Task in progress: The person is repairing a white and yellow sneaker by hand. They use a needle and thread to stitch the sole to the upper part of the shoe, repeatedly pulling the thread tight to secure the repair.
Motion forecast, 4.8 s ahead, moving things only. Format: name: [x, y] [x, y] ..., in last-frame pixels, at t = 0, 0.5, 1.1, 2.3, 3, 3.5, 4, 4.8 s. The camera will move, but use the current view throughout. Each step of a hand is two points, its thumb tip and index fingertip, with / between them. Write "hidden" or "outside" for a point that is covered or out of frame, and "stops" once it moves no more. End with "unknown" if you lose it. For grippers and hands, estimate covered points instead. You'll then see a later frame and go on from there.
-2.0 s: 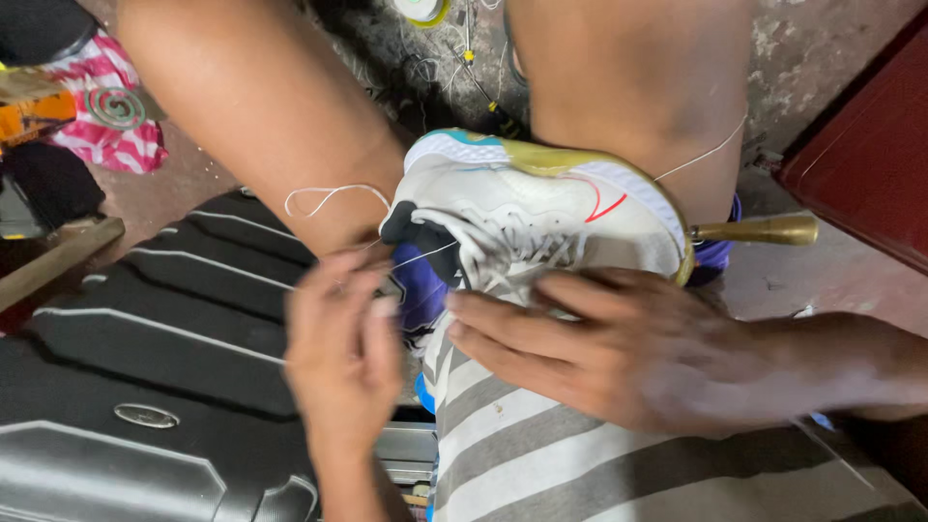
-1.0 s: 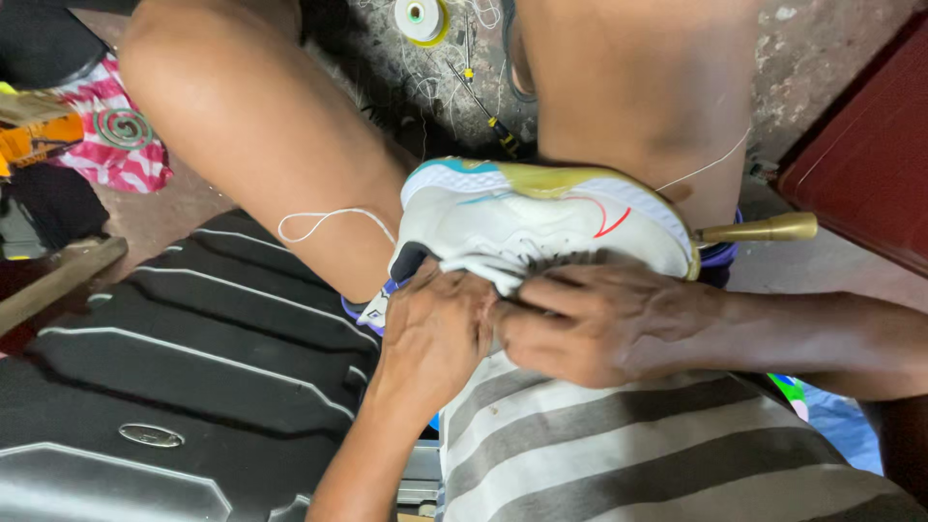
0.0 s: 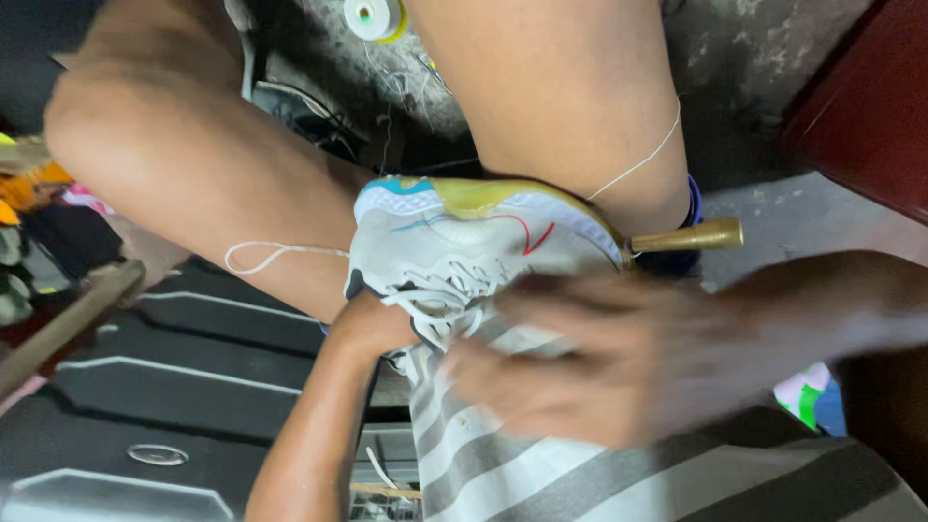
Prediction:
white and yellow sneaker: [486, 244] [478, 252] [442, 253] [453, 256] [457, 221] [440, 223] [469, 228] [463, 223]
gold-handled stitching awl: [684, 238] [646, 263] hidden [668, 228] hidden hidden hidden hidden
white stitching thread: [284, 249] [278, 250] [267, 246] [294, 227] [314, 216] [666, 245] [658, 248] [666, 274]
left hand: [462, 311]/[467, 265] [452, 316]/[460, 265] [444, 313]/[453, 259] [427, 317]/[429, 280] [622, 303]/[603, 225] [633, 307]/[619, 229] [665, 259]/[666, 229] [593, 267]/[660, 178]
right hand: [531, 407]/[491, 363] [666, 291]/[666, 250] [637, 288]/[611, 264] [630, 256]/[704, 220] [660, 265]/[647, 241] [687, 275]/[743, 213] [682, 274]/[700, 242] [699, 305]/[705, 301]

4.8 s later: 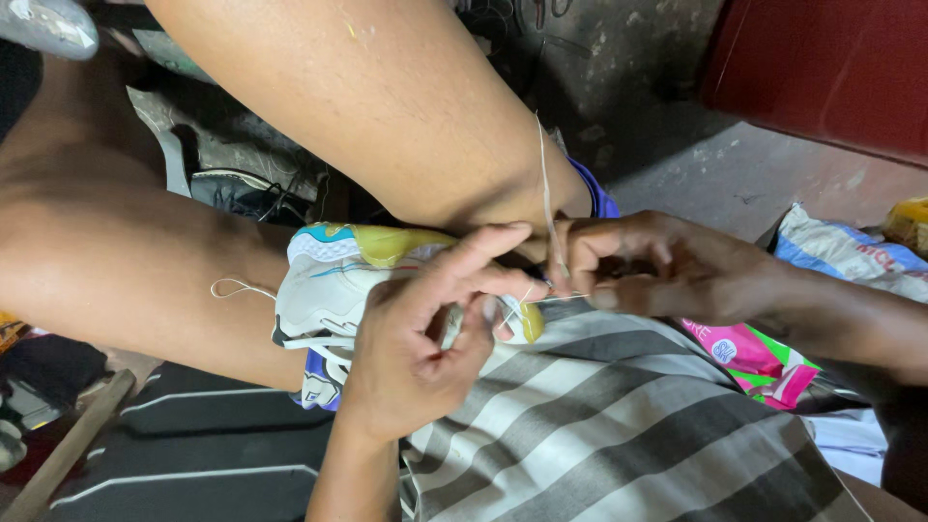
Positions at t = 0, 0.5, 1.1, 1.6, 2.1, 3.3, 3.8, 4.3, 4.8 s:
white and yellow sneaker: [371, 281] [376, 281] [374, 282] [381, 285] [400, 304] [387, 297] stops
gold-handled stitching awl: hidden hidden [768, 59] hidden hidden [553, 263] [554, 284] [566, 281] hidden
white stitching thread: [554, 296] [533, 299] [540, 282] [552, 296] [553, 289] [522, 270] [529, 283] [535, 278] [542, 285]
left hand: [487, 304]/[510, 215] [553, 344]/[549, 187] [562, 345]/[533, 180] [578, 346]/[539, 180] [274, 391]/[287, 364] [315, 384]/[309, 369] [341, 353]/[326, 367] [343, 352]/[321, 381] [339, 364]/[322, 345]
right hand: [599, 315]/[602, 311] [541, 324]/[548, 304] [770, 86]/[768, 71] [623, 301]/[589, 244] [590, 330]/[566, 241] [514, 307]/[503, 246] [512, 343]/[499, 235] [531, 354]/[490, 235] [552, 295]/[559, 287]

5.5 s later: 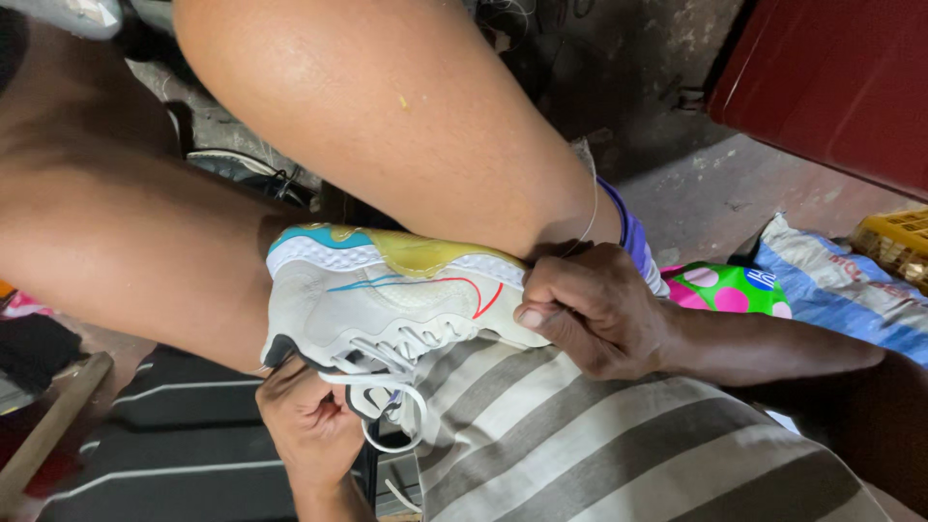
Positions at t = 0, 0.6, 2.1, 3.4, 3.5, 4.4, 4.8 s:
white and yellow sneaker: [400, 299] [471, 286] [423, 275] [412, 289] [420, 293] [388, 291] [395, 297]
gold-handled stitching awl: hidden [701, 191] [585, 295] [578, 312] [582, 306] [620, 246] [620, 246]
white stitching thread: [592, 210] [615, 201] [599, 187] [599, 187] [234, 370] [327, 353] [293, 340]
left hand: [361, 364]/[343, 385] [478, 351]/[449, 307] [558, 324]/[539, 264] [459, 353]/[431, 302] [260, 378]/[206, 356] [258, 410]/[246, 406] [332, 386]/[322, 369]
right hand: [526, 311]/[547, 314] [721, 161]/[660, 186] [634, 330]/[573, 279] [596, 285]/[580, 293] [582, 300]/[576, 268] [448, 391]/[395, 386] [458, 386]/[400, 388]

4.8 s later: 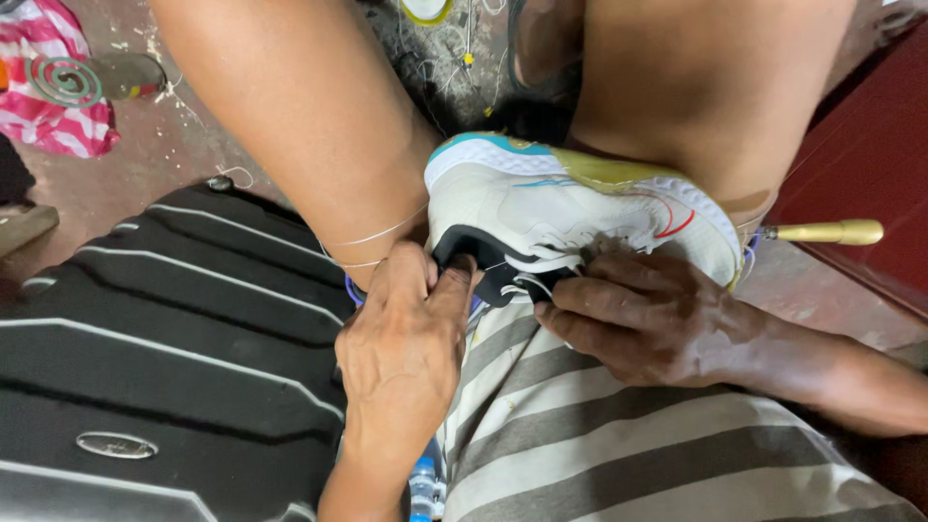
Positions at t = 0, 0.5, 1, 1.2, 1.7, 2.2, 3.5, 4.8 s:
white and yellow sneaker: [577, 215] [582, 209] [577, 231] [574, 240] [583, 241] [562, 239] [516, 245] [510, 250]
gold-handled stitching awl: [821, 232] [821, 232] [821, 232] [821, 232] [821, 232] [821, 232] [744, 268] hidden
white stitching thread: [380, 239] [373, 245] [350, 297] [377, 259] [378, 287] [705, 219] [724, 228] [670, 277]
left hand: [468, 287]/[462, 265] [492, 283]/[481, 272] [488, 314]/[485, 310] [501, 315]/[479, 322] [504, 294]/[501, 291] [481, 278]/[484, 250] [491, 311]/[504, 268] [465, 297]/[475, 264]
right hand: [593, 333]/[548, 312] [582, 337]/[543, 312] [587, 373]/[581, 350] [575, 385]/[578, 362] [581, 387]/[592, 356] [568, 379]/[593, 362] [778, 272]/[790, 272] [777, 280]/[808, 253]

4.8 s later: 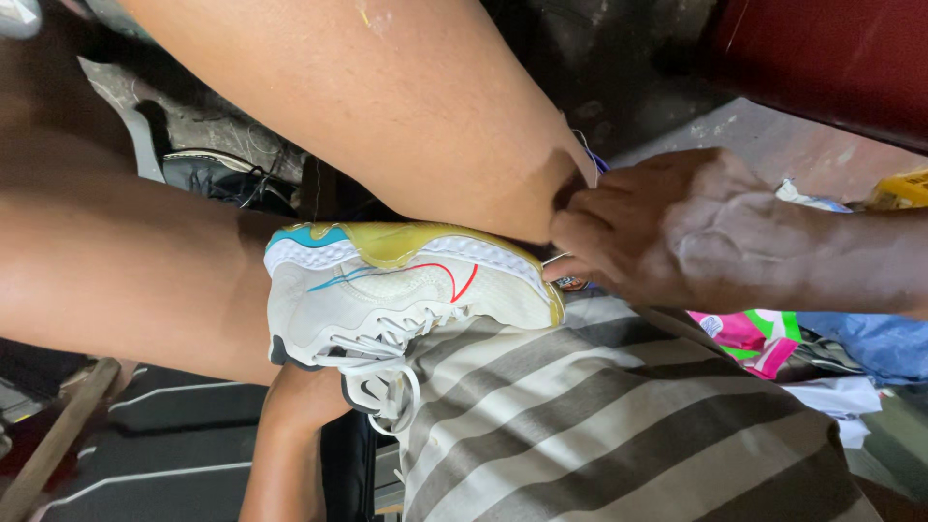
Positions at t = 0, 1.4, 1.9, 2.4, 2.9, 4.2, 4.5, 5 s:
white and yellow sneaker: [406, 293] [408, 261] [378, 276] [395, 298] [393, 297] [413, 294] [445, 268] [448, 268]
gold-handled stitching awl: hidden [661, 179] [611, 282] [704, 244] hidden [594, 248] [629, 211] [635, 222]
white stitching thread: [555, 258] [592, 239] [536, 260] [611, 293] [564, 229] [572, 284] [585, 256] [572, 278]
left hand: [377, 357]/[379, 321] [586, 256]/[574, 233] [498, 257]/[483, 232] [579, 333]/[572, 210] [594, 343]/[521, 172] [309, 415]/[271, 399] [349, 397]/[293, 370] [271, 479]/[282, 463]
right hand: [573, 276]/[591, 239] [603, 240]/[690, 178] [575, 323]/[560, 264] [664, 287]/[658, 288] [623, 178]/[616, 155] [550, 328]/[546, 230] [565, 278]/[576, 193] [566, 276]/[578, 197]

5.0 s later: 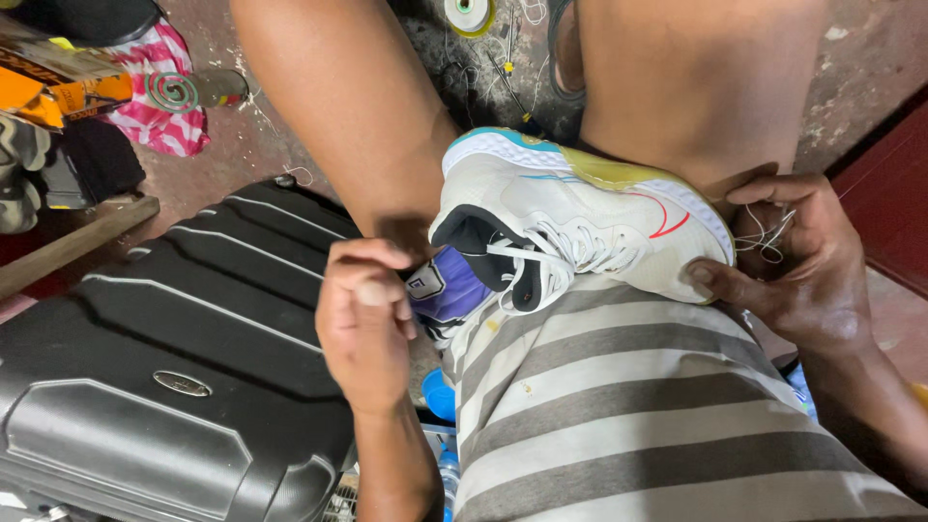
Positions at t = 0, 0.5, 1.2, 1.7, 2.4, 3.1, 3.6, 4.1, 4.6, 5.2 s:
white and yellow sneaker: [580, 218] [574, 211] [557, 218] [568, 218] [537, 231] [517, 237] [516, 233] [532, 221] [587, 188] [625, 198]
gold-handled stitching awl: [771, 254] [770, 238] [744, 254] [749, 244] [725, 274] [738, 262] [750, 251] [709, 222] [734, 225] [724, 283]
white stitching thread: [763, 235] [451, 268] [350, 253] [734, 239] [688, 259] [685, 288] [730, 195] [769, 170] [765, 184] [780, 209]
left hand: [391, 281]/[403, 276] [430, 267]/[425, 260] [250, 277]/[237, 310] [338, 259]/[354, 263] [506, 271]/[498, 253] [484, 278]/[475, 238] [498, 282]/[491, 247] [432, 303]/[438, 274] [693, 270]/[697, 175] [683, 292]/[686, 225]
right hand: [692, 268]/[745, 203] [691, 259]/[735, 188] [666, 273]/[698, 221] [674, 265]/[703, 212] [673, 333]/[695, 202] [714, 299]/[705, 292] [716, 260]/[714, 281] [672, 218]/[681, 251] [711, 228]/[713, 257] [751, 300]/[736, 267]

